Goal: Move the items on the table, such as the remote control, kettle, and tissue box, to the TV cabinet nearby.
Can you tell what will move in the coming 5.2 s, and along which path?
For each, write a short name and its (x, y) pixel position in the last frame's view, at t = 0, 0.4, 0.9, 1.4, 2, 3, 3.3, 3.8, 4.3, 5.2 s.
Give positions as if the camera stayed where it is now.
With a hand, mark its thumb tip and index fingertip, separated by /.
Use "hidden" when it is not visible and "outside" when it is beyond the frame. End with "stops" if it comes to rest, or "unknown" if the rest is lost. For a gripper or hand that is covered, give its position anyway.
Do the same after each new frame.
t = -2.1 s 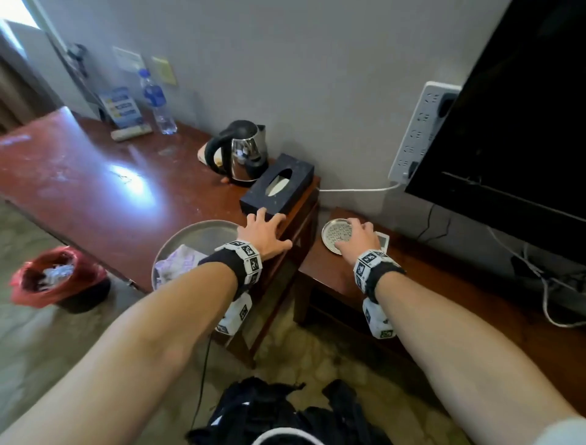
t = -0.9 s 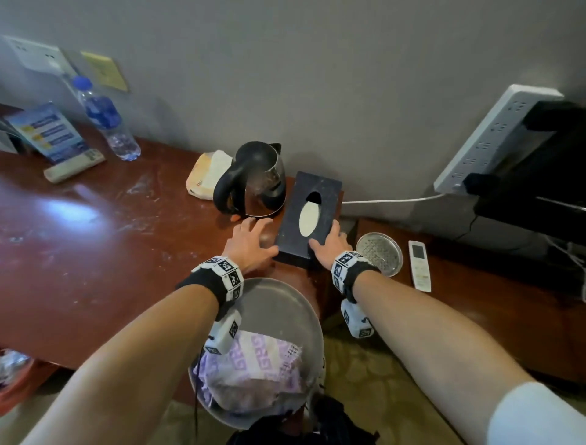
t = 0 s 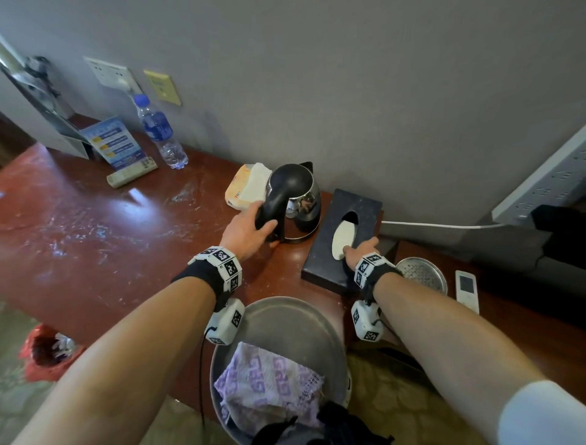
steel electric kettle with black handle: (292, 201) (293, 204) (320, 208) (427, 258) (530, 327) (523, 315) (511, 313) stops
black tissue box: (343, 239) (345, 246) (379, 265) (486, 339) outside outside outside outside outside hidden
left hand: (275, 221)/(264, 203) (283, 224)/(268, 215) (305, 232)/(290, 225) (421, 287)/(403, 268) (562, 365)/(530, 344) (564, 363)/(532, 344) (550, 363)/(520, 342) (554, 372)/(520, 342) (453, 427)/(426, 387) (106, 357)/(99, 338)
right hand: (347, 249)/(374, 244) (351, 254)/(376, 248) (384, 273)/(415, 268) (491, 348)/(534, 349) outside outside outside outside (513, 440)/(519, 424) (214, 323)/(222, 297)

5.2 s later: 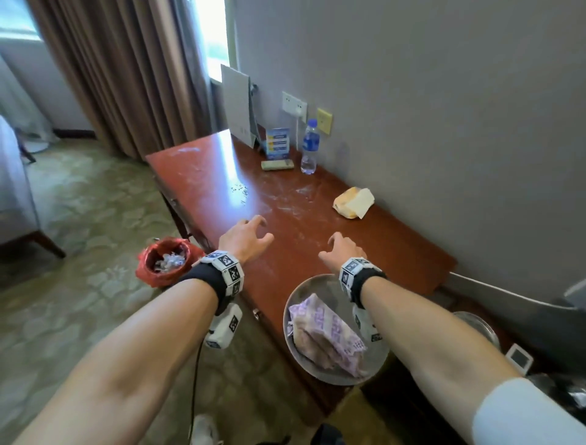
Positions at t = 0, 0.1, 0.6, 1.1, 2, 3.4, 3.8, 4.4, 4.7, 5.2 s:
grey TV remote control: (277, 164) (277, 164) (277, 164) (277, 164) (277, 162) (280, 177) (285, 184) (297, 237) (346, 296) (424, 395)
orange soft tissue pack: (353, 203) (353, 203) (353, 203) (353, 203) (359, 203) (329, 194) (326, 201) (334, 280) (383, 365) outside
left hand: (270, 233)/(265, 225) (260, 221)/(257, 214) (244, 180)/(245, 176) (274, 172)/(274, 171) (289, 169)/(293, 162) (280, 177)/(288, 165) (284, 184)/(296, 169) (290, 244)/(312, 226) (327, 312)/(358, 294) (423, 427)/(456, 397)
right hand: (322, 253)/(330, 243) (310, 242)/(317, 232) (282, 204)/(295, 200) (300, 190)/(310, 192) (332, 197)/(349, 193) (313, 193)/(328, 194) (307, 199)/(330, 194) (298, 273)/(335, 280) (347, 364)/(395, 380) outside

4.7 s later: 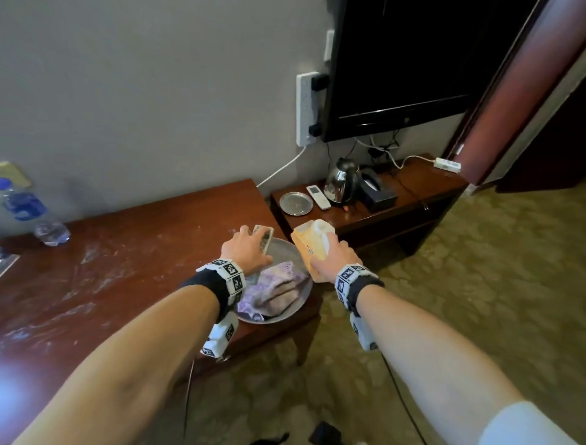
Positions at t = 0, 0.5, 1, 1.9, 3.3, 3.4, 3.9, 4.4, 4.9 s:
grey TV remote control: (260, 244) (337, 229) (364, 193) (392, 183) (386, 177) (386, 177) (386, 177) (386, 177) hidden
orange soft tissue pack: (313, 244) (383, 232) (402, 195) (420, 179) (411, 173) (412, 174) (412, 174) (412, 174) hidden
left hand: (272, 259)/(268, 230) (353, 233)/(342, 210) (376, 193)/(371, 178) (408, 174)/(399, 164) (409, 164)/(395, 163) (416, 164)/(402, 163) (425, 169)/(409, 171) (373, 230)/(354, 234) (282, 307)/(265, 316)
right hand: (313, 260)/(329, 235) (388, 242)/(397, 221) (407, 199)/(415, 185) (428, 176)/(428, 165) (424, 166)/(424, 161) (432, 163)/(431, 160) (433, 164)/(426, 160) (382, 216)/(371, 211) (293, 269)/(282, 261)

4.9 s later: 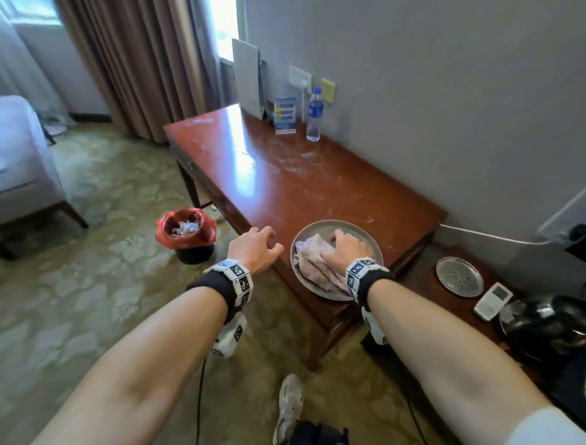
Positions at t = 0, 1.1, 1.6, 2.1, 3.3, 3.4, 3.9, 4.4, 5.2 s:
blue sign in acrylic stand: (285, 115) (285, 115) (285, 115) (285, 115) (283, 114) (281, 114) (274, 120) (290, 140) (391, 276)
water bottle with blue cap: (315, 115) (315, 115) (315, 115) (315, 115) (311, 114) (309, 114) (293, 119) (302, 140) (422, 319)
left hand: (281, 243)/(274, 238) (223, 131)/(223, 131) (237, 125)/(237, 126) (263, 124)/(268, 113) (278, 103)/(280, 101) (276, 102)/(279, 100) (269, 103)/(275, 104) (288, 119)/(297, 120) (397, 252)/(416, 253)
right hand: (323, 248)/(331, 241) (255, 148)/(264, 148) (265, 138)/(273, 140) (286, 135)/(294, 137) (304, 113)/(320, 110) (302, 112)/(318, 109) (286, 118)/(305, 109) (295, 136)/(318, 129) (406, 300)/(468, 329)

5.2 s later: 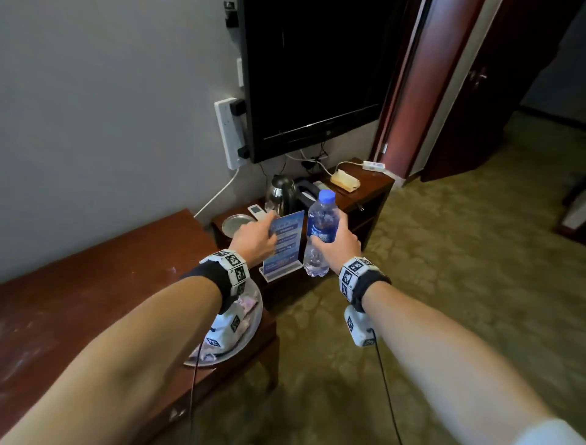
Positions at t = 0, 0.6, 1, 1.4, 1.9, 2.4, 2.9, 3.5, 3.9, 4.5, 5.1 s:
blue sign in acrylic stand: (284, 245) (347, 196) (361, 180) (364, 173) (352, 179) (346, 181) stops
water bottle with blue cap: (321, 233) (379, 194) (387, 173) (384, 165) (369, 167) (359, 169) (361, 168) stops
left hand: (276, 231)/(277, 220) (345, 184)/(344, 178) (357, 172)/(356, 168) (359, 169)/(357, 167) (346, 177)/(345, 175) (339, 182)/(339, 178) (342, 180)/(337, 178) (343, 181)/(336, 177) (344, 181)/(334, 177) (350, 181)/(339, 181) (326, 208)/(311, 212)
right hand: (311, 236)/(333, 210) (371, 198)/(385, 180) (380, 177)/(390, 163) (380, 171)/(383, 159) (366, 175)/(367, 164) (357, 178)/(358, 167) (357, 179)/(359, 167) (360, 179)/(361, 170) (360, 180)/(361, 169) (367, 180)/(366, 178) (335, 196)/(325, 193)

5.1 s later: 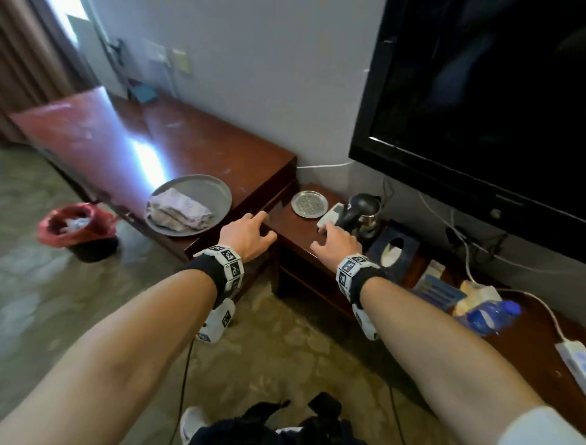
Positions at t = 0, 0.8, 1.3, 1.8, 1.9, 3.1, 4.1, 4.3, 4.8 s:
small teal tent card: (143, 93) (143, 93) (143, 93) (143, 93) (143, 93) (141, 89) (132, 84) (128, 68) (129, 63)
left hand: (275, 229)/(267, 219) (52, 175)/(52, 170) (19, 123)/(20, 120) (37, 99)/(39, 101) (41, 95)/(43, 97) (100, 84)/(101, 88) (80, 60)/(81, 54) (82, 41)/(80, 23) (86, 23)/(91, 28)
right hand: (313, 242)/(320, 232) (107, 179)/(116, 172) (68, 129)/(80, 123) (68, 106)/(80, 105) (69, 100)/(79, 100) (129, 86)/(146, 83) (129, 81)/(133, 83) (123, 65)/(128, 68) (126, 57)/(131, 60)

